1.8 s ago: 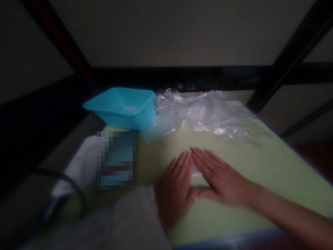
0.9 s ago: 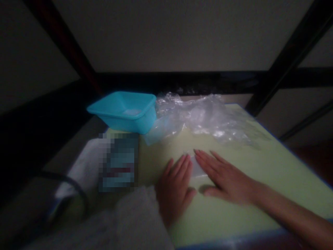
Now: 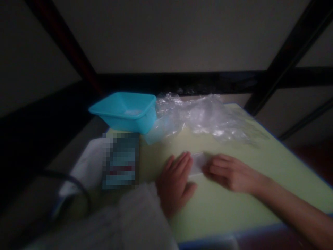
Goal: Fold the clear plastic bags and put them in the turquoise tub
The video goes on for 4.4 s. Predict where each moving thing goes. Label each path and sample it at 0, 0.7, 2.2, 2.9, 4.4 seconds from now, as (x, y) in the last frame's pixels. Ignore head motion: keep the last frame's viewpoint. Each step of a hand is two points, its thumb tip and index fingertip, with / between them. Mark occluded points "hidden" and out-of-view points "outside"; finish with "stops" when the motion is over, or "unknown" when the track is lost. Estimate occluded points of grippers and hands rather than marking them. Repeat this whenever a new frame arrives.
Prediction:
folded clear plastic bag: (198, 164) (199, 166) (195, 145) (196, 151) (208, 129)
turquoise plastic tub: (126, 112) (126, 112) (126, 112) (126, 112) (193, 137)
left hand: (192, 182)/(194, 161) (186, 171)/(189, 150) (180, 147)/(173, 140) (133, 124)/(134, 120) (178, 161)/(180, 158)
right hand: (208, 176)/(207, 179) (210, 164)/(209, 168) (202, 148)/(199, 139) (201, 150)/(200, 142) (214, 128)/(200, 118)

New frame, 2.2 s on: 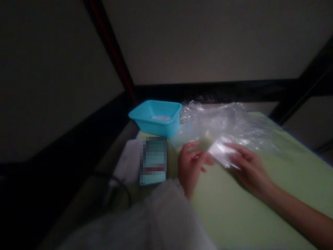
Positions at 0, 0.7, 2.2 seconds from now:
folded clear plastic bag: (222, 152) (222, 157) (238, 137)
turquoise plastic tub: (157, 118) (157, 117) (224, 144)
left hand: (208, 152)/(199, 145) (162, 128)/(162, 125) (209, 165)/(209, 162)
right hand: (230, 155)/(226, 146) (229, 157)/(225, 149) (245, 136)/(230, 126)

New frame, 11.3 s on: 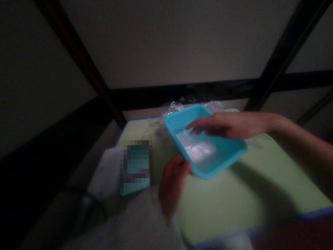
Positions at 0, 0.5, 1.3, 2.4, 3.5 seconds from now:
folded clear plastic bag: (198, 148) (165, 124) (137, 124) (141, 122) (141, 122)
turquoise plastic tub: (204, 141) (163, 116) (133, 123) stops
clear plastic bag: hidden hidden hidden (221, 132) (203, 167)
left hand: (193, 161)/(192, 165) (163, 139)/(161, 141) (144, 128)/(146, 132) (198, 171)/(197, 174) (198, 164)/(193, 157)
right hand: (210, 137)/(189, 136) (220, 118)/(222, 116) (203, 150)/(201, 154) (205, 142)/(201, 138) (207, 165)/(199, 150)

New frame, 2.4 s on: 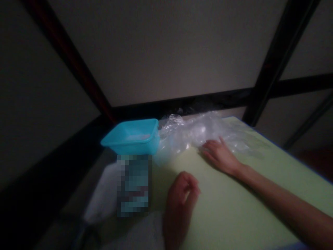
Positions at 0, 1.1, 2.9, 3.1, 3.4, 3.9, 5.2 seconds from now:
clear plastic bag: (221, 142) (202, 182) (232, 194) (233, 201) (234, 203) (232, 209) (220, 194)
left hand: (198, 187)/(196, 190) (197, 178)/(193, 171) unknown
right hand: (205, 153)/(202, 149) (206, 180)/(197, 164) (218, 155)/(214, 147) (215, 162)/(209, 155) (212, 163)/(206, 156) (206, 169)/(200, 162) (213, 152)/(210, 142)

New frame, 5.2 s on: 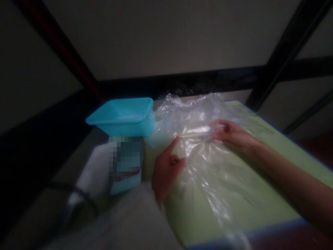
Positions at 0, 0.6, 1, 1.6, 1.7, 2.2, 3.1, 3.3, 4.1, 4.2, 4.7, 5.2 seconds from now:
clear plastic bag: (215, 177) (219, 176) (219, 178) (216, 183) (217, 183) (218, 184) (217, 180) (217, 182) (219, 180) (219, 180) (209, 181) (205, 182)
left hand: (187, 160)/(179, 139) (190, 167)/(180, 142) (181, 164)/(184, 142) (202, 185)/(194, 153) (202, 189)/(192, 153) (198, 214)/(184, 162) (188, 178)/(190, 161) (195, 190)/(196, 162) (205, 203)/(201, 166) (209, 209)/(206, 170) (192, 186)/(193, 167) (190, 187)/(188, 163)
right hand: (211, 136)/(209, 126) (213, 129)/(213, 121) (218, 129)/(214, 125) (204, 164)/(193, 141) (205, 165)/(193, 140) (203, 164)/(193, 141) (200, 165)/(192, 138) (196, 168)/(185, 146) (204, 157)/(195, 136) (204, 157)/(193, 139) (208, 154)/(198, 150) (193, 165)/(180, 153)

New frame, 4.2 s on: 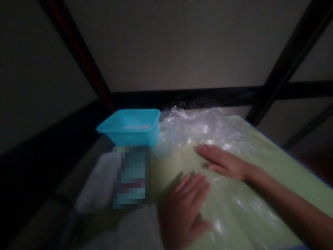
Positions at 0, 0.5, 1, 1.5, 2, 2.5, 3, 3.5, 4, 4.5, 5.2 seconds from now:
clear plastic bag: (224, 196) (214, 196) (209, 197) (209, 196) (207, 197) (206, 199) (207, 197) (204, 188) (203, 195) (202, 195) (205, 201)
left hand: (214, 227)/(210, 184) (197, 201)/(198, 181) (193, 202)/(192, 176) (201, 215)/(193, 175) (189, 191)/(187, 168) (187, 191)/(187, 169) (190, 193)/(185, 167) (187, 189)/(190, 176) (193, 202)/(194, 176) (196, 204)/(196, 175) outside
right hand: (208, 170)/(197, 151) (213, 168)/(202, 163) (198, 179)/(185, 165) (199, 179)/(190, 156) (201, 172)/(198, 149) (193, 180)/(188, 157) (203, 169)/(199, 147) (202, 162)/(199, 147) (209, 199)/(191, 161) (239, 237)/(197, 171) (195, 195)/(182, 175)

